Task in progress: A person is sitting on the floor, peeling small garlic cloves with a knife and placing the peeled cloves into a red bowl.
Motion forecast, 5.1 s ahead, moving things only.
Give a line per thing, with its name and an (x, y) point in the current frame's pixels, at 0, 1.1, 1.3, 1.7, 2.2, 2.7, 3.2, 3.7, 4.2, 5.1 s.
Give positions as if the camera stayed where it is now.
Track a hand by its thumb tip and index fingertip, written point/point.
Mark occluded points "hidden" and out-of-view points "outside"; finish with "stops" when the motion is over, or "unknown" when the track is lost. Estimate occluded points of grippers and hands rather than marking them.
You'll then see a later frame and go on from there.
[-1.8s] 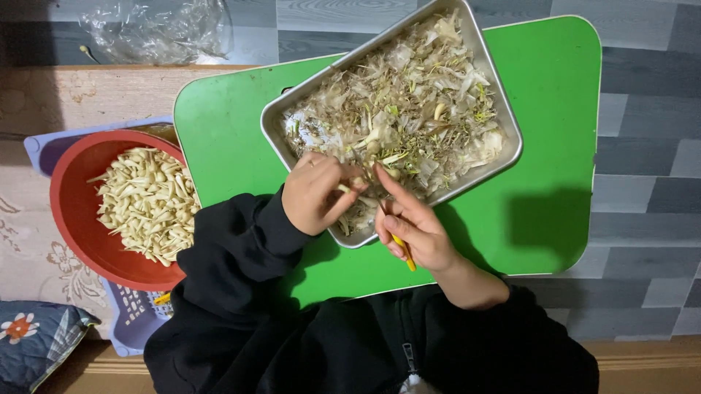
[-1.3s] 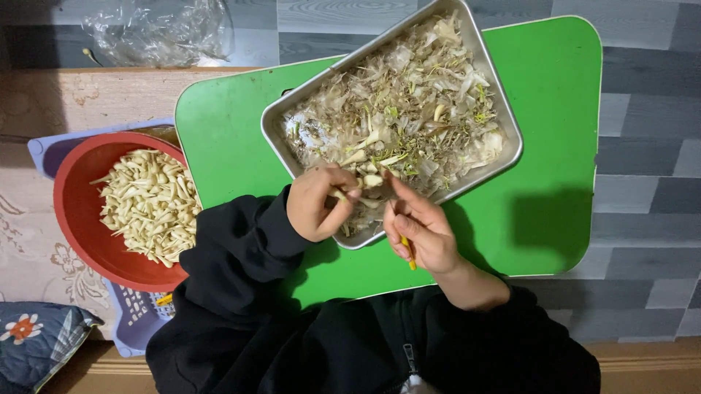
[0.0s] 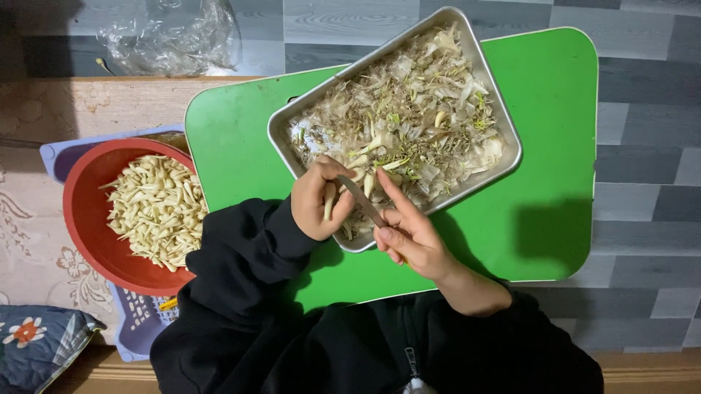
yellow-handled knife: (375, 217) (379, 209) (381, 206) (378, 207) (385, 216) (387, 213) (388, 212) (408, 215) (387, 222) (351, 164)
slender peeled garlic clove: (329, 199) (330, 200) (331, 204) (330, 203) (340, 211) (349, 212) (351, 211) (339, 202) (337, 211) hidden
plump garlic clove: (368, 183) (366, 180) (387, 182) (388, 189) (396, 192) (392, 183) (390, 179) (367, 176) (359, 188) hidden
left hand: (352, 187)/(353, 173) (357, 185)/(359, 166) (363, 184)/(368, 169) (362, 182)/(369, 170) (374, 186)/(362, 189) (376, 190)/(364, 196) (378, 196)/(364, 193) (366, 182)/(365, 172) (360, 191)/(362, 177) (416, 228)/(428, 212)
right hand: (382, 231)/(380, 173) (389, 223)/(386, 177) (391, 223)/(387, 180) (389, 225)/(384, 183) (394, 233)/(387, 187) (396, 231)/(394, 186) (397, 232)/(393, 185) (404, 227)/(399, 168) (398, 244)/(392, 193) (365, 237)/(337, 154)

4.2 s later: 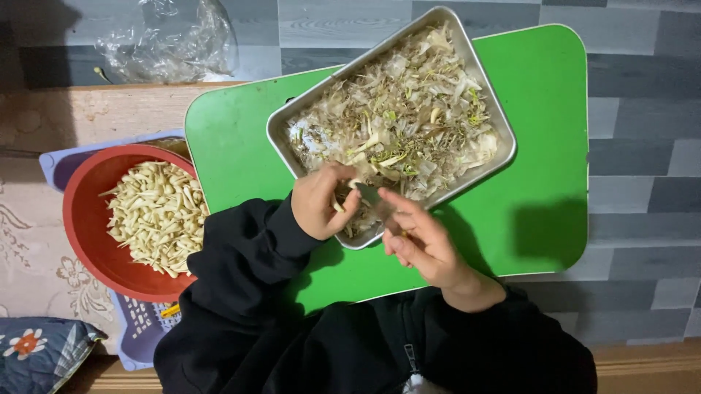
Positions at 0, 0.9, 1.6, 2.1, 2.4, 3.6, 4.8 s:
yellow-handled knife: (386, 216) (350, 151) (366, 211) (424, 211) (448, 194) (386, 227) (375, 224)
plump garlic clove: (357, 183) hidden hidden hidden hidden (360, 194) (364, 201)
left hand: (358, 186)/(360, 172) (414, 224)/(425, 208) (412, 235)/(411, 224) (427, 258)/(416, 249) (423, 266)/(419, 256) (356, 205)/(359, 188) (353, 212)/(360, 199)
right hand: (397, 237)/(389, 188) (364, 221)/(336, 141) (371, 240)/(356, 190) (426, 214)/(421, 166) (443, 215)/(431, 169) (389, 242)/(374, 198) (387, 241)/(377, 191)

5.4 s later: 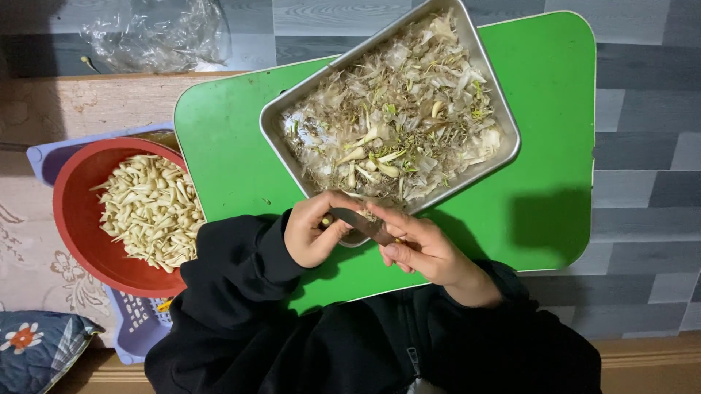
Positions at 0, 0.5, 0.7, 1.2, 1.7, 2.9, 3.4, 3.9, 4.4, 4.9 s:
yellow-handled knife: (375, 230) (377, 231) (380, 230) (390, 221) (372, 231) (415, 211) (382, 212) (373, 215) (389, 220) (404, 217)
slender peeled garlic clove: (326, 221) (335, 229) (341, 234) (332, 217) hidden (338, 209) (326, 195) (330, 205) (333, 213) (329, 202)
plump garlic clove: (366, 213) (366, 212) (366, 211) (366, 209) (362, 194) (369, 207) (353, 192) (363, 201) (366, 211) (350, 196)
left hand: (354, 221)/(359, 213) (367, 228)/(369, 223) (374, 229)/(368, 228) (364, 218)/(365, 206) (350, 196)/(360, 183) (361, 204)/(380, 201) (342, 187)/(356, 176) (350, 197)/(365, 195) (355, 204)/(366, 197) (337, 184)/(353, 178)
right hand: (388, 248)/(371, 205) (393, 249)/(381, 217) (396, 247)/(386, 217) (398, 233)/(387, 198) (381, 243)/(374, 176) (415, 206)/(408, 167) (392, 228)/(387, 172) (384, 233)/(371, 195) (394, 224)/(379, 191) (403, 212)/(392, 164)

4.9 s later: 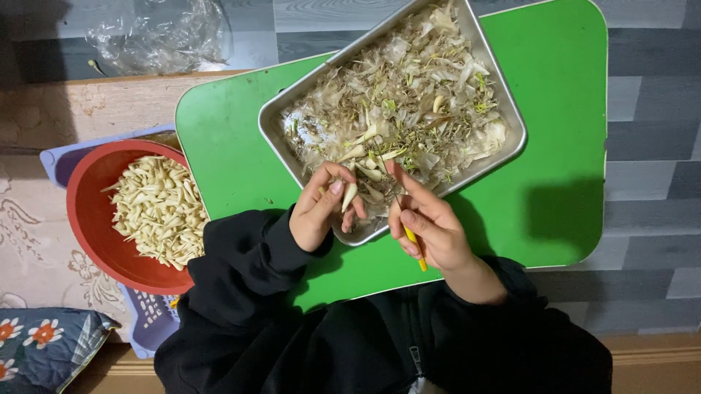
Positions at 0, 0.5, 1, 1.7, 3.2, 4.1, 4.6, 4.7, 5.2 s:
yellow-handled knife: (403, 217) (395, 216) (374, 216) (377, 222) (370, 222) (370, 221) (383, 213) (409, 208) (412, 214)
slender peeled garlic clove: (327, 202) (324, 191) (329, 201) (334, 209) (328, 209) (330, 219) (329, 209) (325, 203) hidden
plump garlic clove: (349, 195) (352, 187) (350, 200) (368, 212) (357, 196) (356, 218) (353, 198) (344, 195) (328, 185)
left hand: (336, 183)/(353, 176) (352, 190)/(356, 176) (358, 206)/(357, 187) (366, 220)/(361, 205) (352, 206)/(356, 184) (360, 217)/(362, 211) (350, 207)/(350, 194) (341, 197)/(344, 182) (336, 181)/(345, 174)
right hand: (402, 211)/(391, 163) (397, 219)/(386, 168) (387, 234)/(369, 189) (389, 236)/(375, 201) (383, 238)/(369, 192) (385, 232)/(370, 205) (393, 227)/(384, 178) (408, 214)/(402, 162) (413, 208)/(396, 169)

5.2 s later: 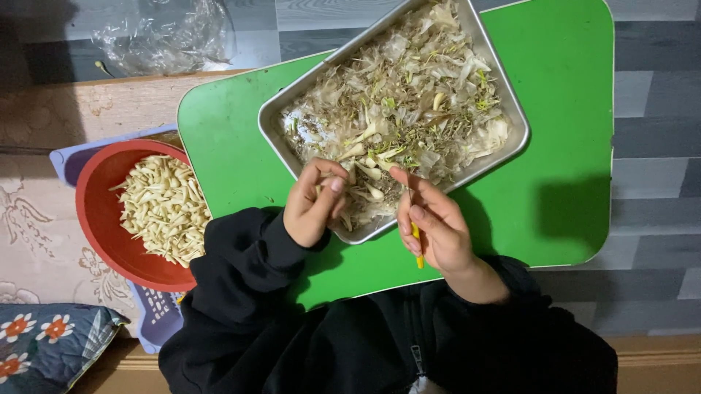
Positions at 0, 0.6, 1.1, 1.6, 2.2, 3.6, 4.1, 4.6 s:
yellow-handled knife: (412, 213) (410, 213) (404, 209) (404, 210) (394, 214) (373, 222) (374, 220) (379, 215)
tapered garlic clove: (371, 172) (371, 172) (371, 172) (372, 173) (363, 182) (364, 190) (364, 197) (359, 192)
left hand: (335, 180)/(344, 173) (355, 192)/(370, 175) (361, 172)/(362, 161) (361, 176)/(358, 173) (351, 191)/(354, 185) (349, 205)/(353, 214) (353, 220)/(352, 229) (344, 204)/(344, 220)
right hand: (413, 207)/(395, 168) (412, 209)/(388, 178) (409, 214)/(385, 184) (409, 214)/(385, 184) (397, 224)/(387, 165) (381, 234)/(388, 172) (383, 236)/(379, 185) (387, 228)/(385, 174)

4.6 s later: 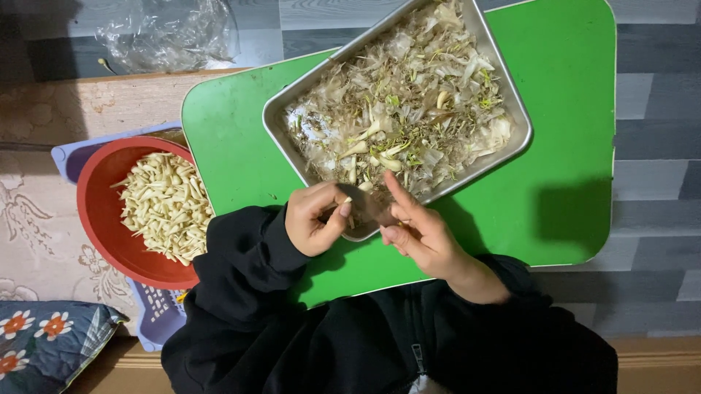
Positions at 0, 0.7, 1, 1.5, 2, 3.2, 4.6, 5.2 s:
yellow-handled knife: (380, 214) (383, 220) (370, 215) (400, 197) (384, 214) (372, 218) (373, 219) (380, 218)
tapered garlic clove: (360, 192) (363, 190) (367, 192) (362, 189) (364, 196) (367, 200) (368, 210) hidden
left hand: (346, 203)/(345, 220) (350, 203)/(352, 222) (357, 215)/(351, 228) (347, 201)/(345, 218) (353, 207)/(353, 226) (355, 205)/(364, 214) (361, 213)/(372, 220) (377, 220)/(379, 219)
right hand: (388, 228)/(386, 173) (389, 228)/(378, 189) (383, 223)/(362, 192) (402, 210)/(402, 164) (392, 229)/(380, 189) (384, 234)/(370, 187) (386, 232)/(373, 198) (392, 234)/(384, 208)

